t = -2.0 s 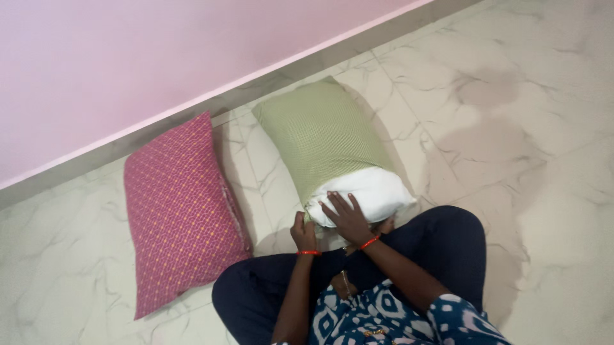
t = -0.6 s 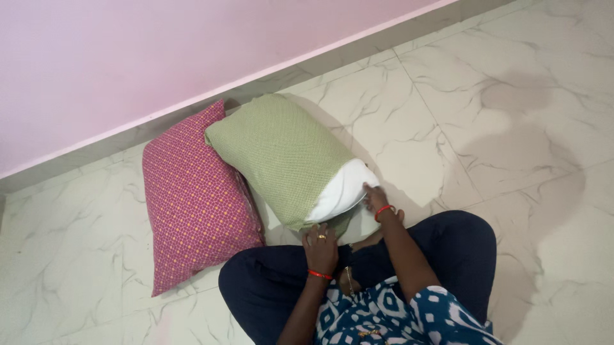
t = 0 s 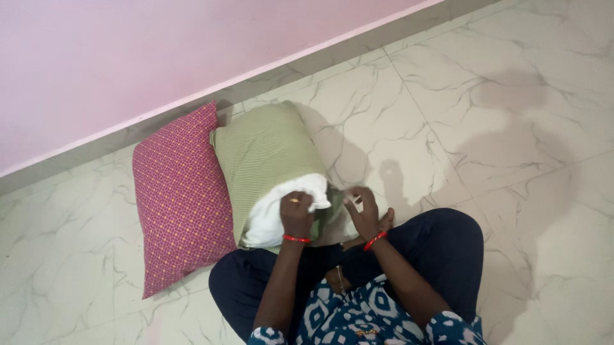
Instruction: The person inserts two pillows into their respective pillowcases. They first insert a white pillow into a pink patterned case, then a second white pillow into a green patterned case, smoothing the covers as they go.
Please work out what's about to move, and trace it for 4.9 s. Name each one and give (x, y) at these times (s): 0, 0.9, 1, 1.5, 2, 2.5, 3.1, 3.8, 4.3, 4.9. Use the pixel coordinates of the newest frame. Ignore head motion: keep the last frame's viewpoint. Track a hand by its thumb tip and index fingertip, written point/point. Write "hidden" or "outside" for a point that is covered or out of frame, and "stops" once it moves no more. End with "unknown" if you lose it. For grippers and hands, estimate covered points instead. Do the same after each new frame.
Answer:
green checked pillowcase: (267, 155) (283, 162) (284, 163) (300, 156) (316, 159) (321, 158) (324, 168) (330, 157) (314, 153) (314, 154)
white pillow: (278, 206) (272, 219) (264, 221) (293, 219) (336, 218) (350, 203) (374, 195) (345, 197) stops
left hand: (309, 204)/(311, 197) (323, 203)/(323, 190) (320, 191)/(319, 178) (351, 208)/(358, 199) (297, 223)/(280, 213) (304, 210)/(306, 209) (326, 246)/(323, 237) (327, 238)/(317, 237) (300, 220)/(295, 209) (299, 212)/(290, 201)
right hand: (345, 202)/(351, 192) (332, 215)/(331, 215) (332, 224)/(332, 228) (385, 193)/(380, 188) (416, 184)/(412, 181) (327, 230)/(324, 219) (308, 189)/(308, 182) (375, 236)/(385, 219) (381, 196)/(380, 178) (358, 198)/(358, 181)

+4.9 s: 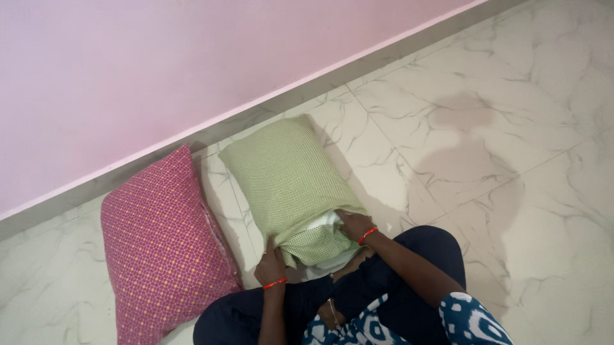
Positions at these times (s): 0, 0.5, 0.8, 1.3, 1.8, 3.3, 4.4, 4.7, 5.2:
green checked pillowcase: (290, 187) (291, 181) (291, 181) (294, 189) (292, 199) (283, 191) stops
left hand: (280, 247)/(270, 236) (288, 249)/(283, 242) (291, 248)/(286, 244) (283, 258)/(279, 252) (287, 276)/(286, 280) (358, 240)/(344, 246) (347, 239)/(345, 231) (343, 226)/(338, 221) (300, 249)/(305, 244)
right hand: (338, 225)/(336, 208) (350, 202)/(350, 191) (334, 224)/(334, 218) (294, 256)/(295, 249) (287, 252)/(283, 239) (350, 214)/(349, 210) (354, 222)/(352, 220) (358, 237)/(354, 235) (353, 238)/(351, 238)

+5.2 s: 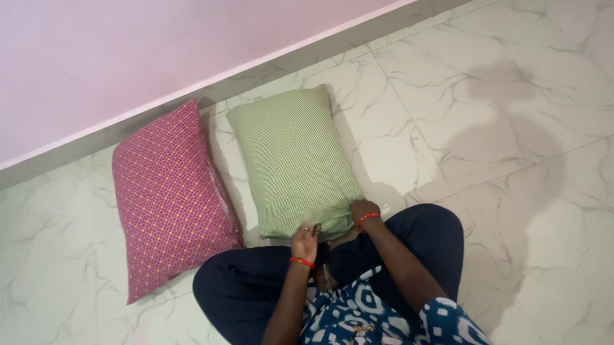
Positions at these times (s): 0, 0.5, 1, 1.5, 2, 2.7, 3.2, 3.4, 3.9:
green checked pillowcase: (295, 161) (287, 146) (286, 144) (288, 145) (287, 147) (285, 149) (261, 176) (284, 180) (324, 180)
left hand: (303, 219)/(309, 214) (262, 210)/(266, 200) (305, 215)/(314, 214) (278, 209)/(291, 212) (259, 216)/(268, 220) (302, 215)/(287, 198) (313, 220)/(311, 216) (313, 225)/(312, 223) (303, 196)/(291, 177)
right hand: (358, 213)/(356, 213) (354, 184)/(355, 179) (347, 181)/(340, 186) (359, 177)/(350, 186) (351, 182)/(348, 185) (329, 184)/(330, 181) (340, 205)/(321, 194) (359, 183)/(342, 177) (367, 161)/(373, 145)

